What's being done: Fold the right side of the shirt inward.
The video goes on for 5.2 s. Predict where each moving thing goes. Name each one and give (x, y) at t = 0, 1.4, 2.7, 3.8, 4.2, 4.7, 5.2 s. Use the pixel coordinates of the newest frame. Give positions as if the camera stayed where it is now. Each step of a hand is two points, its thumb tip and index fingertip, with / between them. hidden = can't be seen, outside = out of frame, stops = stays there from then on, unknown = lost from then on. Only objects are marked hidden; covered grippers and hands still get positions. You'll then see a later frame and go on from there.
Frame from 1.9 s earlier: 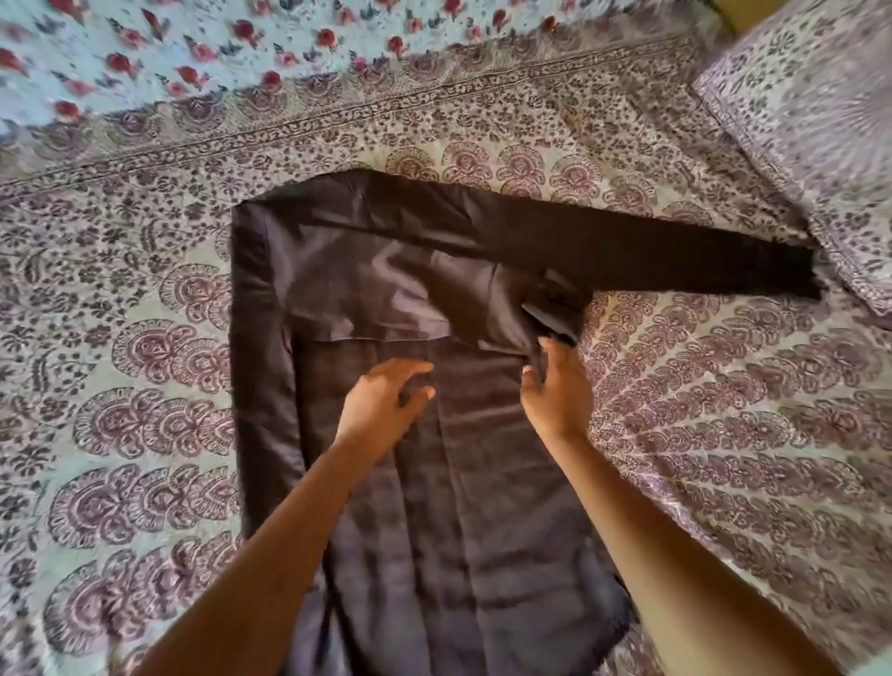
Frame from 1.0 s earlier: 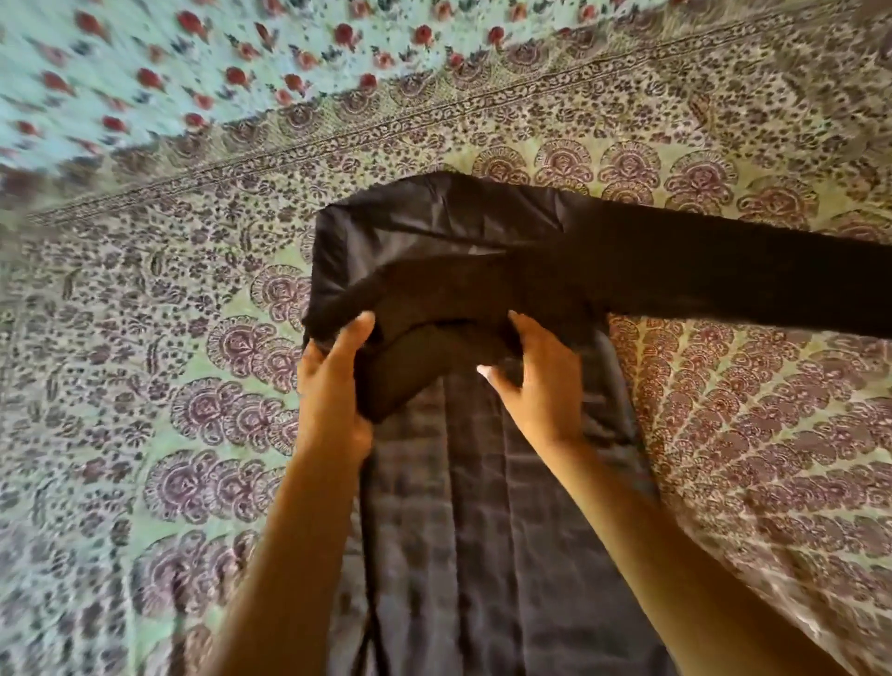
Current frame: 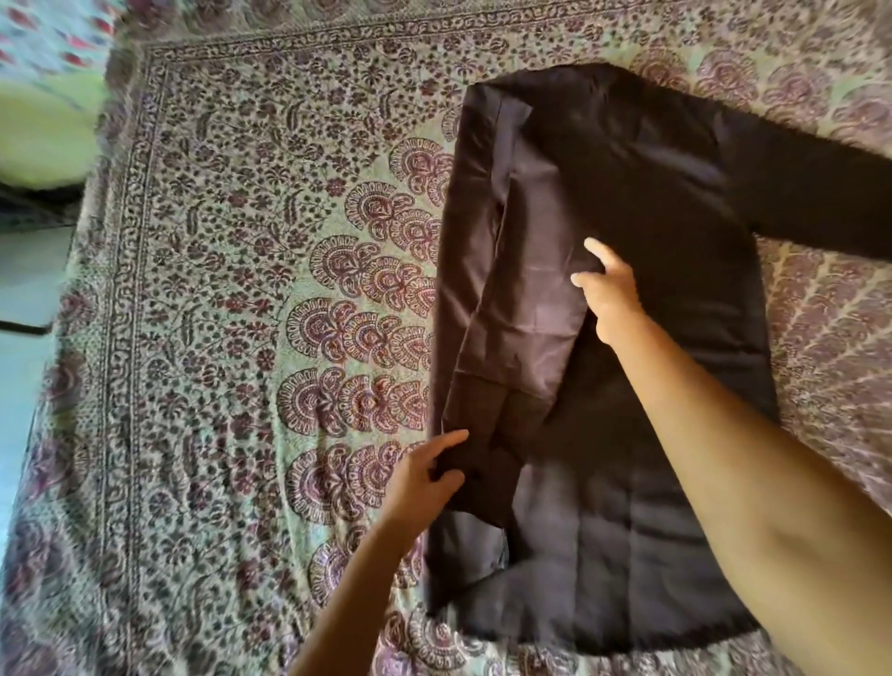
dark brown long-sleeved shirt: (606, 334) (608, 332) (601, 321) (601, 321) (601, 321) (601, 321) (584, 318)
left hand: (458, 476)/(469, 433) (463, 389)/(471, 381) (512, 125)/(510, 100) (520, 396)/(537, 369) (510, 510)/(531, 486) (656, 406)/(654, 376) (801, 503)/(738, 479)
right hand: (577, 281)/(585, 243) (568, 269)/(573, 251) (512, 226)/(532, 192) (531, 297)/(527, 268) (534, 302)/(537, 264) (736, 339)/(757, 306) (774, 327)/(760, 307)

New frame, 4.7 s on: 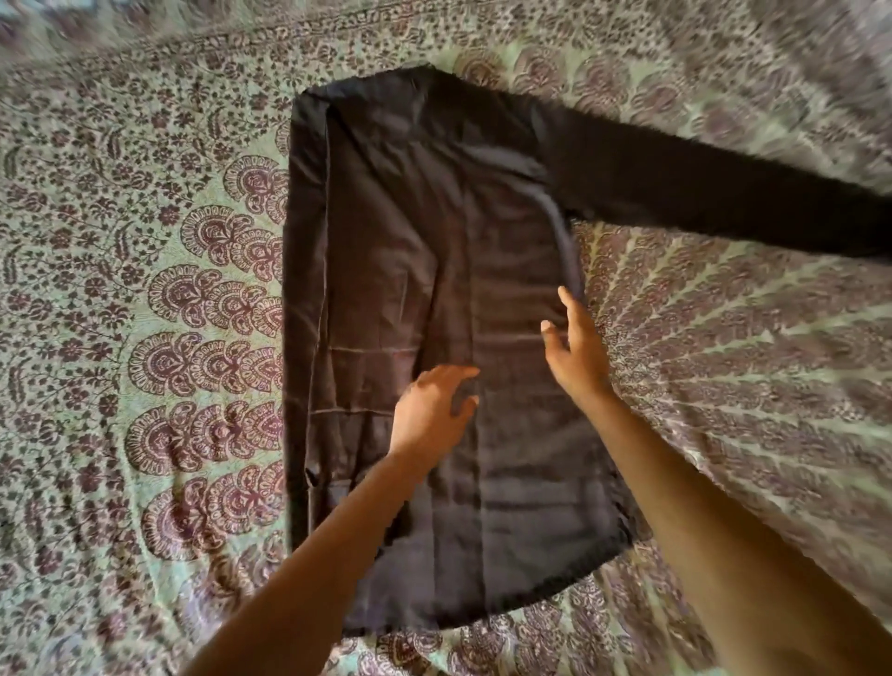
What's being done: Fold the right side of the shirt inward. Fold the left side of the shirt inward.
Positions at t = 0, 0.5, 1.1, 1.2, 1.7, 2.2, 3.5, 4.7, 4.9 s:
dark brown long-sleeved shirt: (446, 342) (436, 315) (439, 320) (434, 316) (421, 336) (408, 347) (450, 299) (415, 315) (402, 320)
left hand: (474, 394)/(475, 365) (617, 455)/(572, 443) (569, 502)/(598, 460) (556, 505)/(562, 441) (497, 536)/(494, 497) (479, 548)/(475, 508) (650, 272)/(646, 255) (220, 242)/(175, 241) (173, 297)/(137, 295)
right hand: (543, 321)/(560, 288) (586, 303)/(578, 286) (553, 268)/(551, 232) (542, 259)/(539, 216) (459, 309)/(448, 267) (447, 316)/(430, 278) (755, 260)/(794, 274) (426, 212)/(447, 175) (404, 225)/(440, 211)

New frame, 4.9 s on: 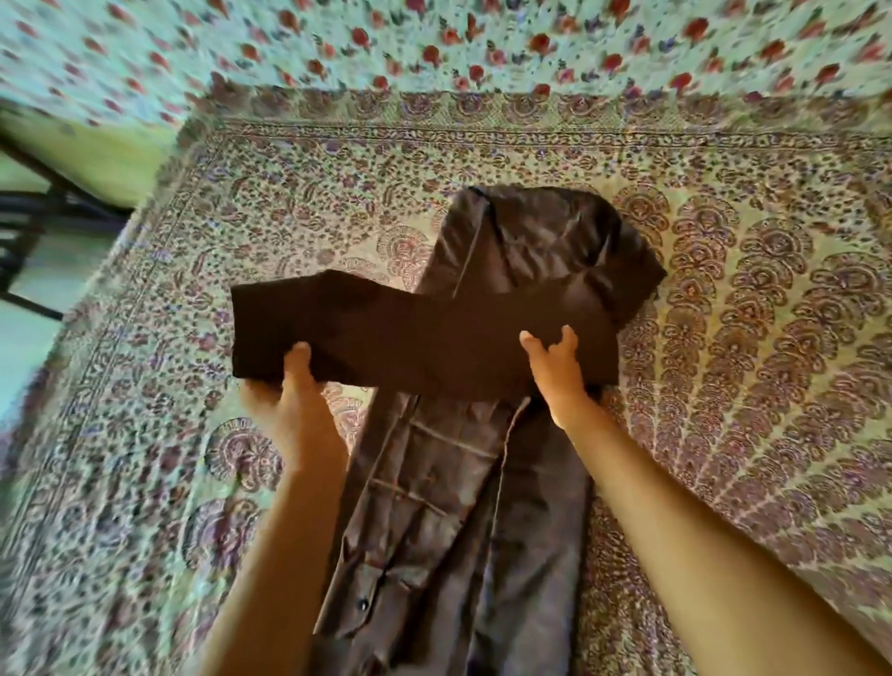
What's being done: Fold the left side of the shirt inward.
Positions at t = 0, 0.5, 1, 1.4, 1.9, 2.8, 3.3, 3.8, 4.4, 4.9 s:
dark brown long-sleeved shirt: (488, 425) (467, 418) (480, 405) (497, 404) (492, 410) (474, 406) stops
left hand: (300, 348)/(274, 335) (234, 272)/(205, 265) (245, 238)/(216, 233) (410, 298)/(388, 273) (526, 222)/(527, 204) (579, 302)/(588, 276) (535, 632)/(580, 611) outside outside (401, 530)/(403, 503)
right hand: (522, 334)/(562, 328) (473, 289)/(501, 264) (470, 272)/(480, 243) (509, 294)/(509, 264) (562, 222)/(570, 194) (591, 278)/(585, 252) (575, 328)/(567, 295) (555, 446)/(554, 404) (544, 623)/(541, 558) (506, 527)/(517, 473)

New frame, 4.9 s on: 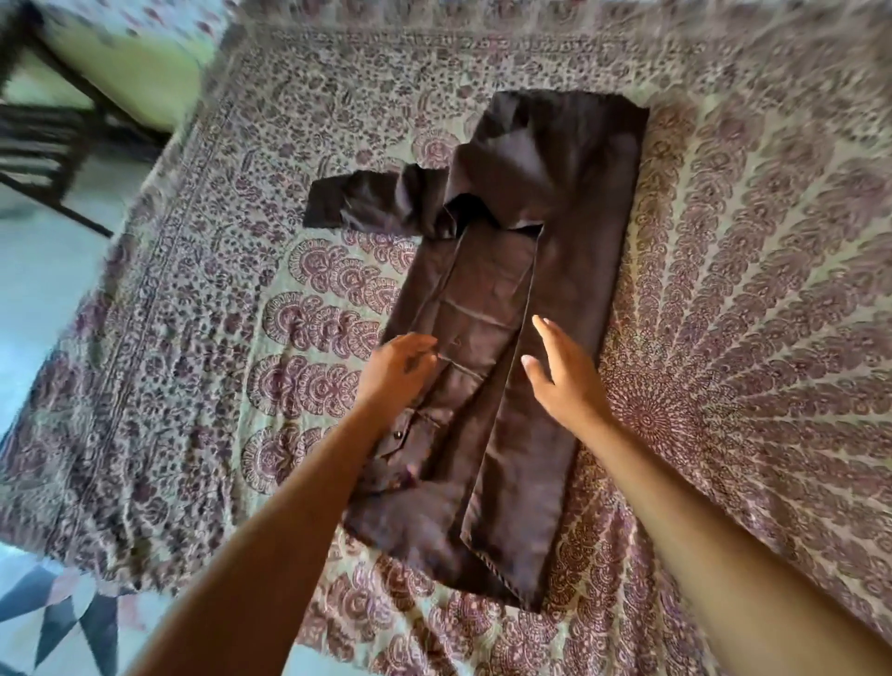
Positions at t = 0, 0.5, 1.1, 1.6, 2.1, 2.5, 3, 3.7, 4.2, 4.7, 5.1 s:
dark brown long-sleeved shirt: (495, 307) (534, 332) (511, 306) (504, 314) (501, 307) (505, 303) (503, 309) (512, 312) (515, 301) (510, 307) (514, 299)
left hand: (435, 358)/(436, 345) (338, 211)/(311, 206) (400, 117)/(393, 108) (474, 414)/(490, 407) (456, 427)/(446, 413) (489, 456)/(476, 448) (469, 438)/(454, 433) (546, 186)/(539, 178) (544, 179)/(536, 167) (580, 237)/(588, 214) (566, 201)/(566, 179)
right hand: (524, 357)/(535, 324) (452, 209)/(469, 176) (489, 174)/(483, 187) (536, 302)/(538, 287) (527, 419)/(541, 410) (561, 425)/(572, 429) (555, 392)/(567, 416) (589, 143)/(612, 137) (593, 128)/(599, 121) (607, 111)/(603, 110) (619, 118)/(617, 114)

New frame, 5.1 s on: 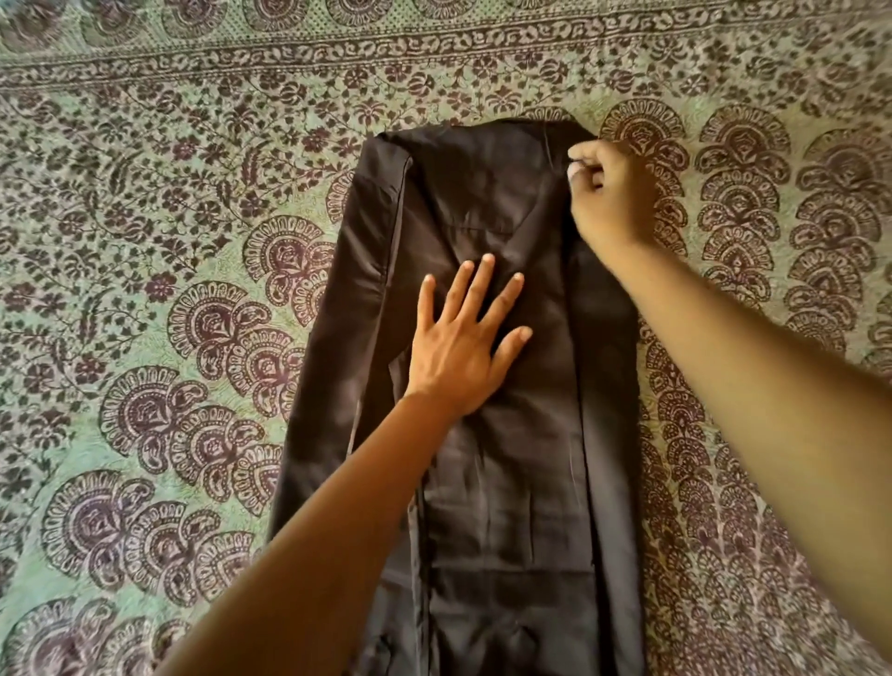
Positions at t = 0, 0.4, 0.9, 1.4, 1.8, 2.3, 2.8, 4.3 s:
dark brown long-sleeved shirt: (467, 432) (456, 450) stops
left hand: (522, 327)/(512, 278) (522, 453)/(540, 400) (528, 657)/(570, 591) outside/(539, 668) outside outside (470, 496)/(482, 461) (570, 449)/(599, 392)
right hand: (579, 167)/(572, 155) (524, 304)/(529, 251) (527, 371)/(509, 317) (521, 530)/(511, 460) (519, 539)/(514, 462) (540, 623)/(532, 536) (592, 453)/(587, 411) (564, 223)/(557, 178)

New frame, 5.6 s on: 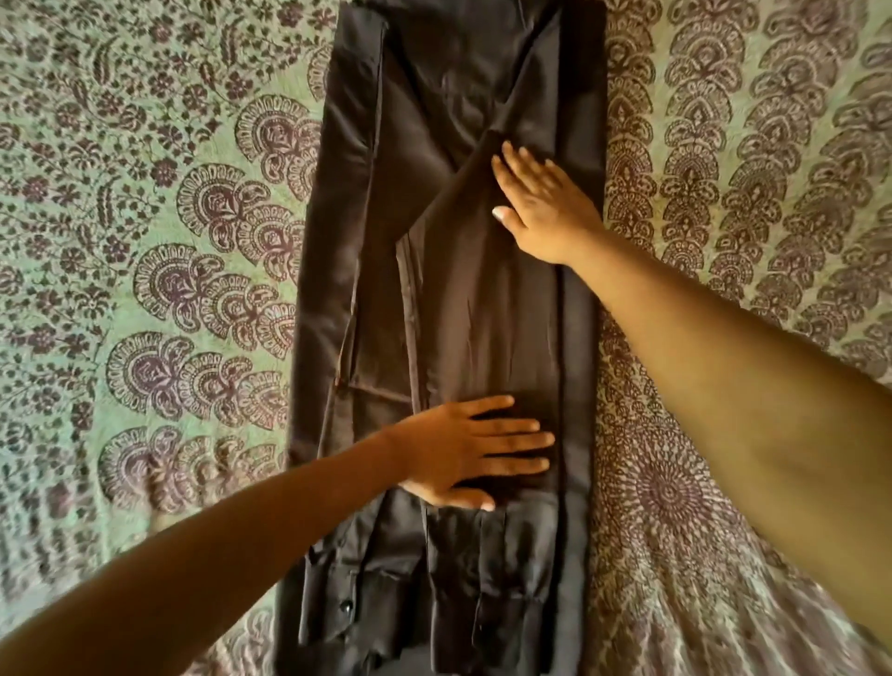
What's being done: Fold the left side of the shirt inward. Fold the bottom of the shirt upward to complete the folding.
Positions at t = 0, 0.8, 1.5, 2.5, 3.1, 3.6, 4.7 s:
dark brown long-sleeved shirt: (446, 342) (446, 342) (446, 342) (440, 377) (452, 264) (452, 256) (446, 264)
left hand: (497, 493)/(543, 447) outside (339, 660)/(388, 625) (309, 644)/(358, 605) (304, 334)/(313, 323) (287, 298)/(287, 309) (396, 434)/(411, 381)
right hand: (500, 205)/(498, 152) (512, 401)/(508, 346) (510, 576)/(498, 516) (563, 649)/(496, 610) (575, 346)/(572, 337) (568, 309)/(588, 338) (482, 411)/(486, 352)

